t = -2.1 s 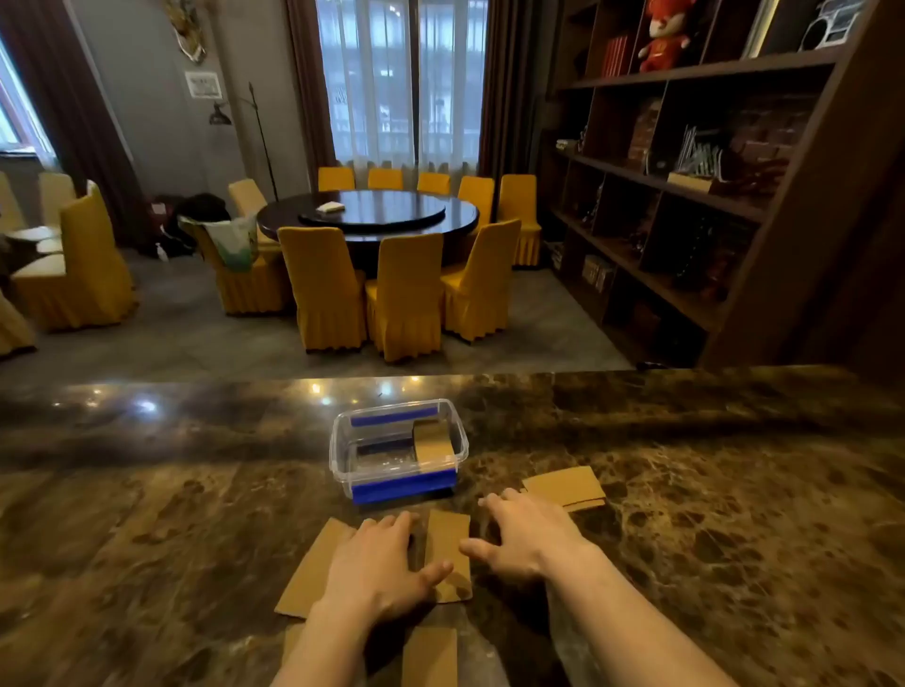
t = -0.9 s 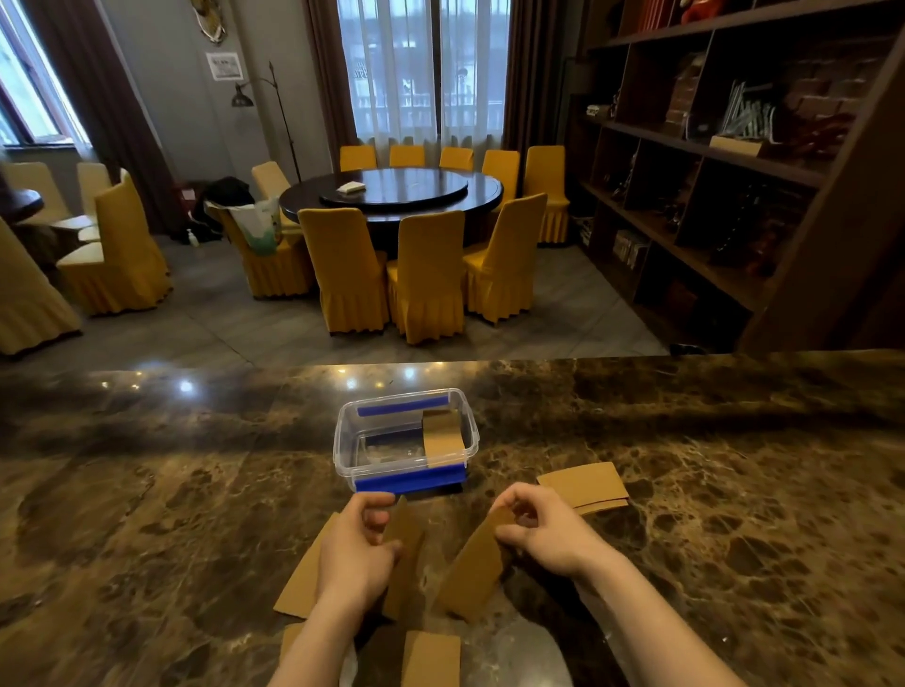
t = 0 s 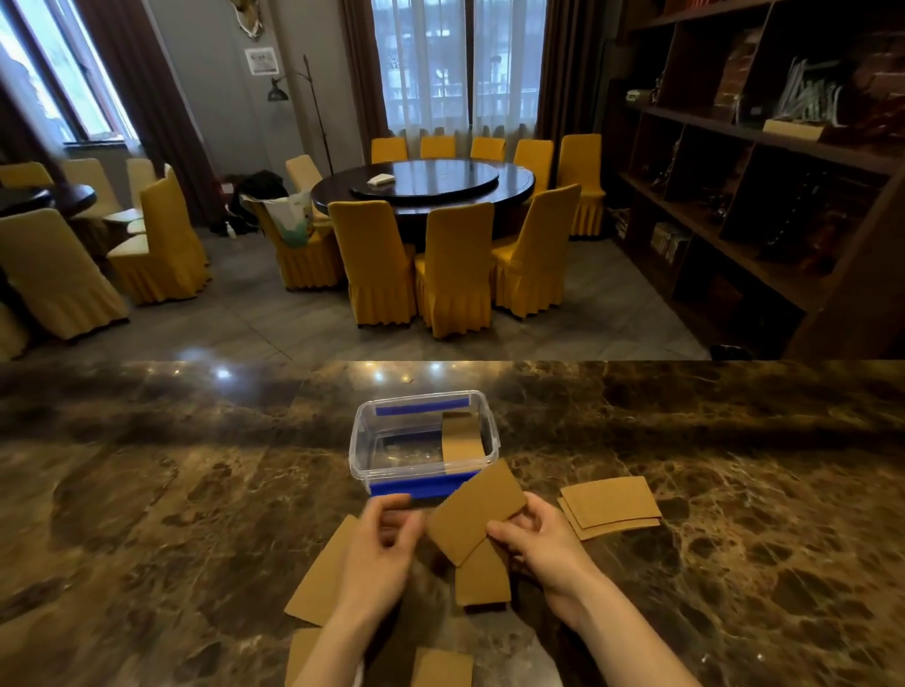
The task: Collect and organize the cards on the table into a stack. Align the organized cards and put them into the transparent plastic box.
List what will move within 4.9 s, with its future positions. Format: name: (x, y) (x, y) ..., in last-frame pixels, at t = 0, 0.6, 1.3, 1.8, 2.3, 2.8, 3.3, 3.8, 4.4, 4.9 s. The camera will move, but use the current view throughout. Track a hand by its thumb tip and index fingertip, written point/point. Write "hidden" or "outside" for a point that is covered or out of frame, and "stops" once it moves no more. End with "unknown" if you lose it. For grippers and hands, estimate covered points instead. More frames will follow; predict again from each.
brown cardboard card: (482, 569) (464, 568) (488, 562) (485, 550) (468, 544) (438, 546) (428, 543) (499, 539) (629, 487) (626, 502)
brown cardboard card: (477, 511) (454, 524) hidden hidden hidden hidden hidden hidden hidden hidden
brown cardboard card: (322, 572) (365, 531) (494, 534) hidden hidden hidden hidden hidden hidden hidden
brown cardboard card: (443, 670) (443, 670) outside (412, 570) hidden hidden hidden hidden hidden hidden
brown cardboard card: (303, 657) (303, 657) (303, 657) (303, 657) (303, 657) (305, 602) hidden hidden hidden hidden
left hand: (421, 515)/(412, 498) (357, 513)/(361, 504) outside/(428, 585) (395, 544)/(392, 514) (390, 550)/(358, 516) (343, 599)/(322, 565) (431, 542)/(405, 504) (502, 575)/(479, 519) (613, 498)/(585, 458) (618, 526)/(581, 464)
right hand: (486, 523)/(489, 499) (469, 532)/(462, 504) (488, 514)/(501, 491) (485, 524)/(489, 495) (476, 514)/(485, 486) (445, 515)/(450, 484) (449, 522)/(448, 496) (511, 541)/(532, 489) (630, 487)/(648, 471) (629, 495)/(649, 475)

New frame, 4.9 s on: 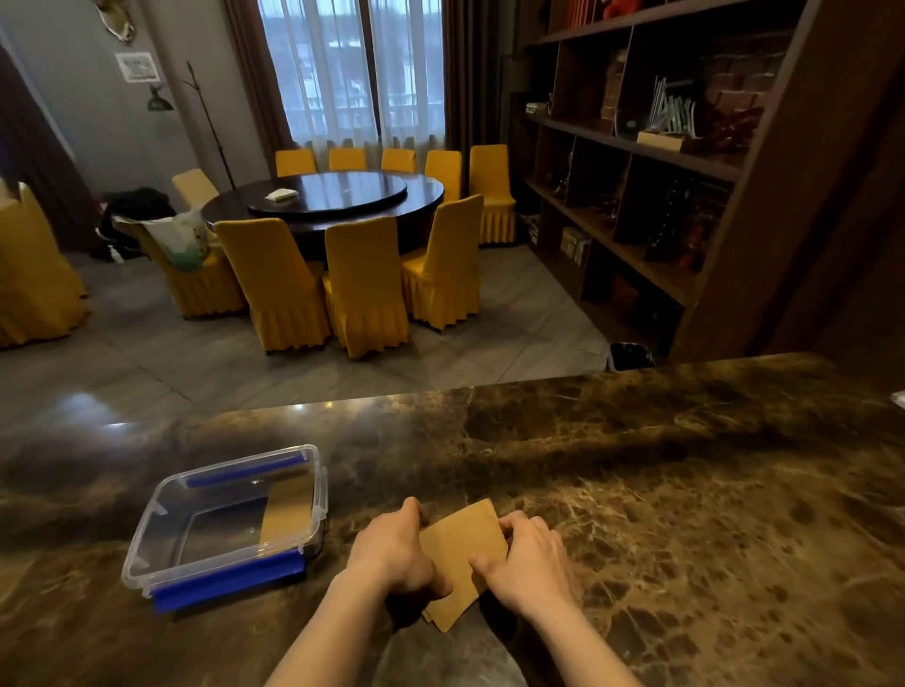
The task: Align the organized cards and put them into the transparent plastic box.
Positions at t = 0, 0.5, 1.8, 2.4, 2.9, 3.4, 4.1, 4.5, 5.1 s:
brown cardboard card: (461, 559) (456, 561) (445, 578) (454, 591) (433, 569) (419, 600) (425, 589) (421, 589) (357, 570)
left hand: (454, 589)/(426, 514) (443, 578)/(446, 539) (392, 546)/(415, 534) (471, 609)/(469, 544) (452, 580)/(441, 548) (402, 567)/(388, 543) (394, 561)/(417, 581) (437, 603)/(415, 568) (367, 591)/(359, 548)
right hand: (469, 548)/(496, 518) (476, 507)/(470, 540) (480, 516)/(473, 558) (487, 522)/(470, 555) (470, 508)/(428, 520) (441, 536)/(425, 528) (445, 546)/(427, 581) (449, 542)/(425, 568) (364, 560)/(382, 522)

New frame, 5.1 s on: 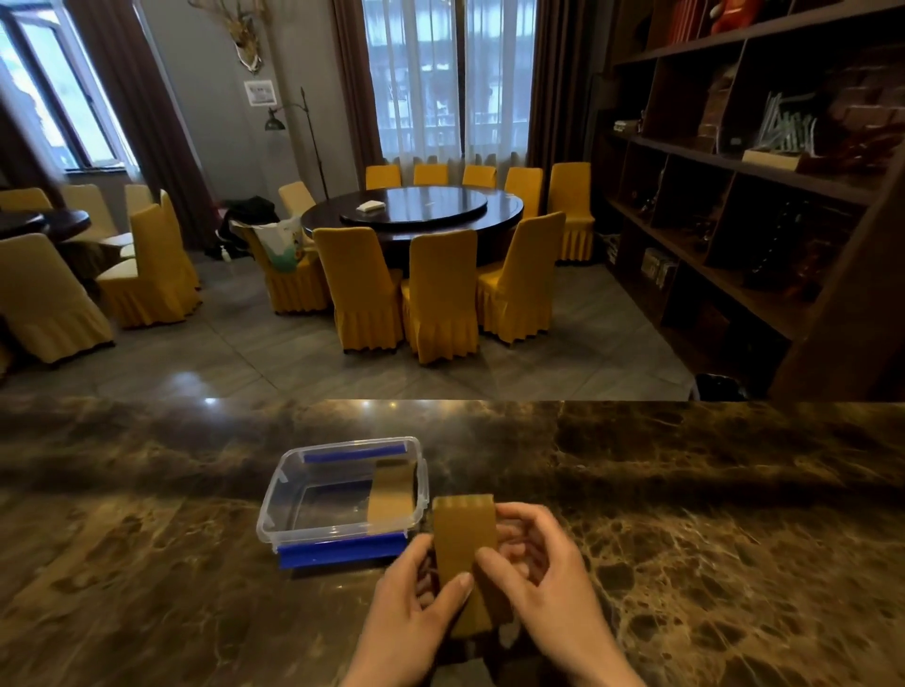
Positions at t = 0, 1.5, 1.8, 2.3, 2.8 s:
brown cardboard card: (465, 559) (345, 479) (350, 482) (347, 480) (344, 497)
left hand: (472, 582)/(464, 539) (336, 494)/(313, 457) (339, 496)/(317, 458) (341, 490)/(334, 444) (337, 500)/(342, 473)
right hand: (476, 550)/(491, 517) (351, 480)/(369, 457) (358, 485)/(373, 461) (357, 485)/(364, 461) (353, 492)/(352, 470)

